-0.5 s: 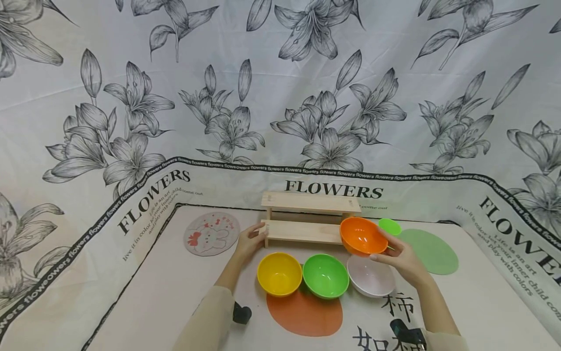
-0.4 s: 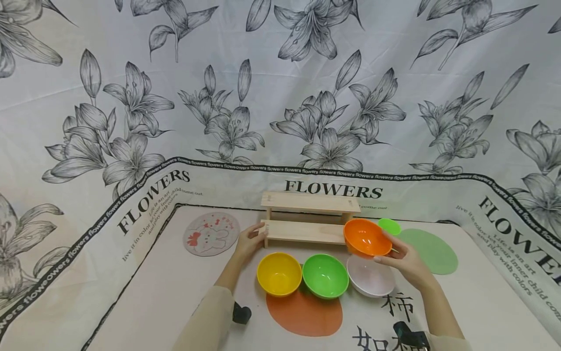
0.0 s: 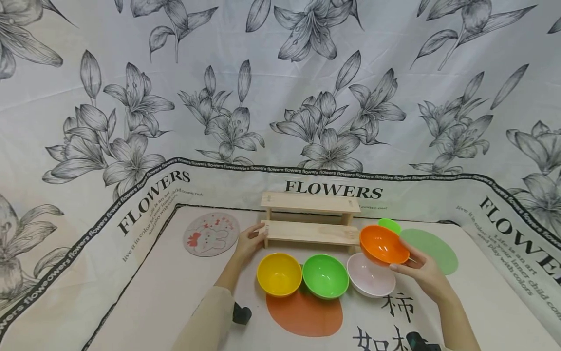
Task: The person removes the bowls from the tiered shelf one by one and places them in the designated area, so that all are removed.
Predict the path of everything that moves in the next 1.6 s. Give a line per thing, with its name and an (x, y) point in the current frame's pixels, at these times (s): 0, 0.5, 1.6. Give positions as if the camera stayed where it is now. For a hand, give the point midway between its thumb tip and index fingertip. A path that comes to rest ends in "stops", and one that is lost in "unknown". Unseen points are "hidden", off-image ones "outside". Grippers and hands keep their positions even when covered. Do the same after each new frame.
orange plastic bowl: (384, 246) (405, 256) (422, 273)
right hand: (402, 249) (424, 261) (442, 278)

